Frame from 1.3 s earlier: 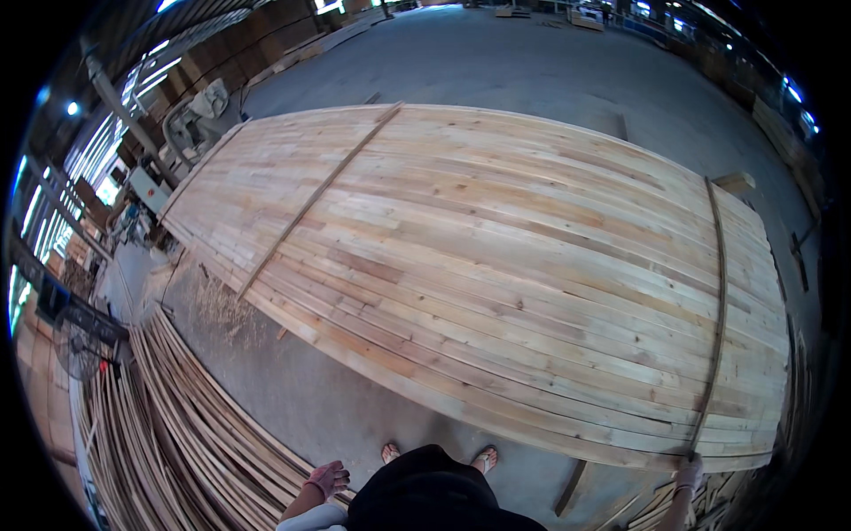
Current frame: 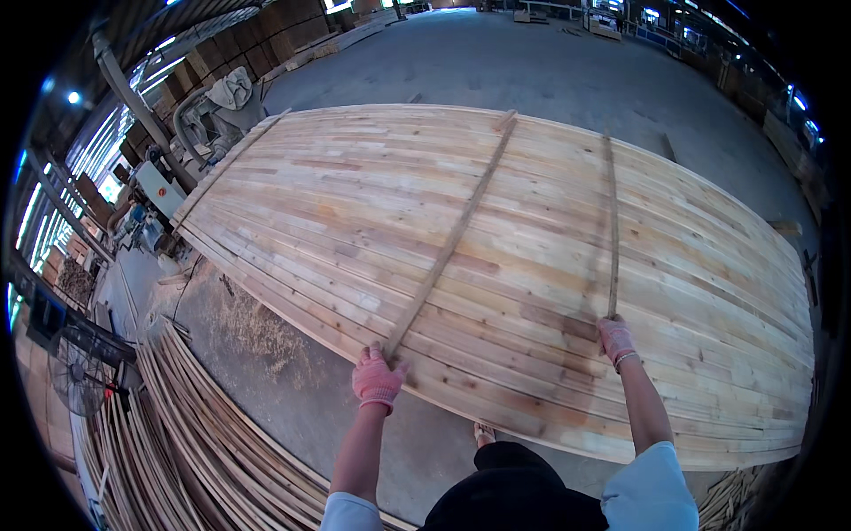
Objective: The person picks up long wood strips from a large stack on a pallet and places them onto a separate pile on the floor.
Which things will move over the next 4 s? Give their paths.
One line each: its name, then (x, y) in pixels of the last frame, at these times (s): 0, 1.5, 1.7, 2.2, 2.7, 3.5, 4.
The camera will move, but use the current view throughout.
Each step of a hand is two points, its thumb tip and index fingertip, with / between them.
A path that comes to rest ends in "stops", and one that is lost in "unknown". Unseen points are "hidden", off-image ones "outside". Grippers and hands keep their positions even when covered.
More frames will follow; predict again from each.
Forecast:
long thin wood strip: (613, 223) (302, 185) (269, 179) (241, 179) (254, 173) (250, 172) (229, 165)
long thin wood strip: (456, 232) (218, 248) (206, 228) (177, 215) (190, 192) (205, 180) (177, 206)
long thin wood strip: (229, 162) (229, 162) (229, 162) (229, 162) (229, 162) (226, 181) (188, 213)
left hand: (404, 365)/(373, 344) (223, 371)/(227, 373) (207, 338)/(210, 341) (178, 292)/(178, 293) (174, 243)/(173, 243) (185, 228)/(186, 226) (161, 276)/(166, 277)
right hand: (601, 321)/(600, 327) (309, 259)/(314, 260) (272, 248)/(276, 249) (238, 240)/(241, 240) (245, 243)/(249, 242) (231, 237)/(240, 239) (225, 214)/(227, 215)

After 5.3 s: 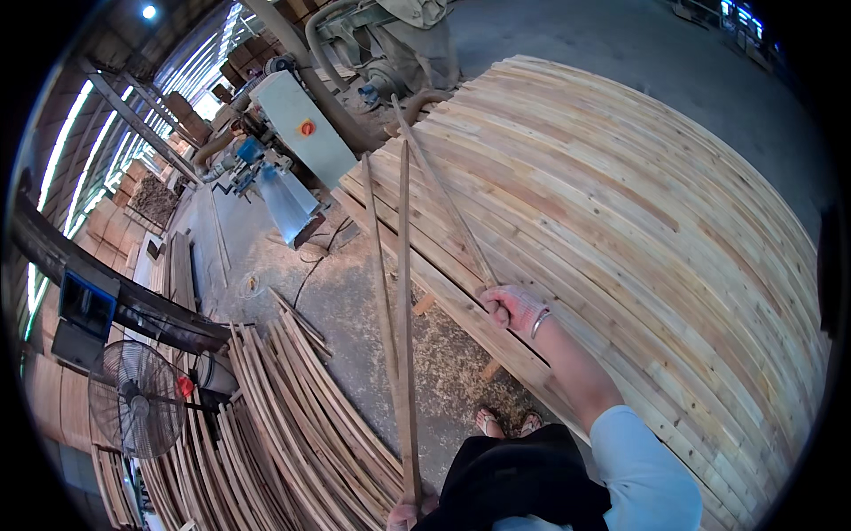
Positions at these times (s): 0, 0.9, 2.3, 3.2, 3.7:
long thin wood strip: (443, 192) (470, 266) (416, 308) (293, 328) (292, 322)
long thin wood strip: (404, 312) (460, 272) (409, 313) (291, 332) (290, 328)
long thin wood strip: (383, 305) (451, 271) (424, 309) (315, 337) (309, 340)
left hand: (429, 504)/(426, 487) (489, 395)/(486, 398) (467, 427)/(484, 413) (312, 341)/(320, 341) (326, 326)/(335, 326)
right hand: (486, 295)/(485, 296) (511, 422)/(503, 415) (556, 517)/(579, 493) (407, 427)/(424, 390) (390, 355)/(405, 341)

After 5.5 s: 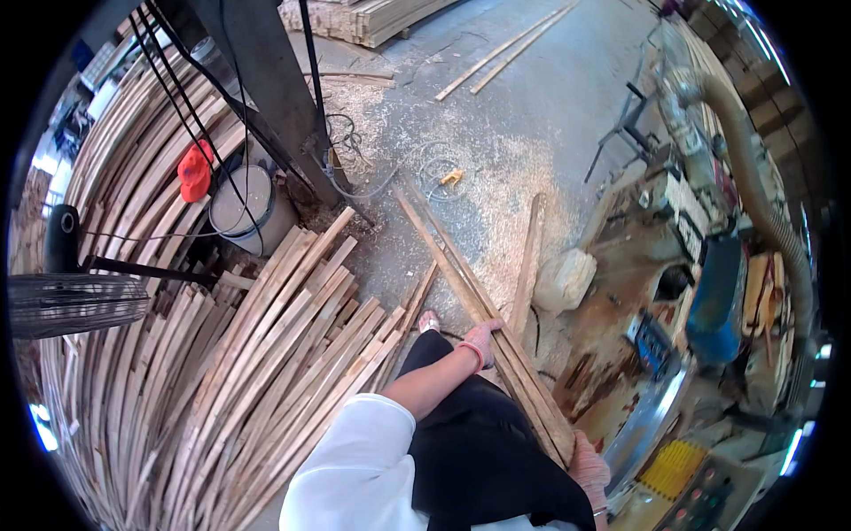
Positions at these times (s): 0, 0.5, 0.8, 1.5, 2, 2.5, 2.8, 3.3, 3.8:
long thin wood strip: (489, 315) (462, 117) (385, 54) hidden hidden hidden hidden hidden hidden
long thin wood strip: (480, 319) (457, 123) (383, 60) hidden hidden hidden hidden hidden hidden
long thin wood strip: (473, 321) (453, 127) (381, 65) hidden hidden hidden hidden hidden hidden
bunch of short wood strips: (415, 305) (415, 305) (415, 305) (415, 305) (420, 331) (433, 312) (437, 282) (506, 219) (499, 172)
left hand: (501, 322)/(502, 327) (486, 130)/(491, 136) (437, 176)/(431, 184) (475, 315)/(453, 332) (475, 322)/(451, 340) (472, 324)/(451, 340) (471, 325)/(451, 340) (469, 324)/(453, 340) (430, 281)/(421, 291)
right hand: (543, 465)/(576, 438) (560, 278)/(577, 234) (447, 94)/(452, 82) (436, 290)/(421, 280) (427, 298)/(409, 295) (431, 288)/(426, 287) (439, 251)/(434, 249) (529, 191)/(527, 185) (558, 201)/(557, 194)

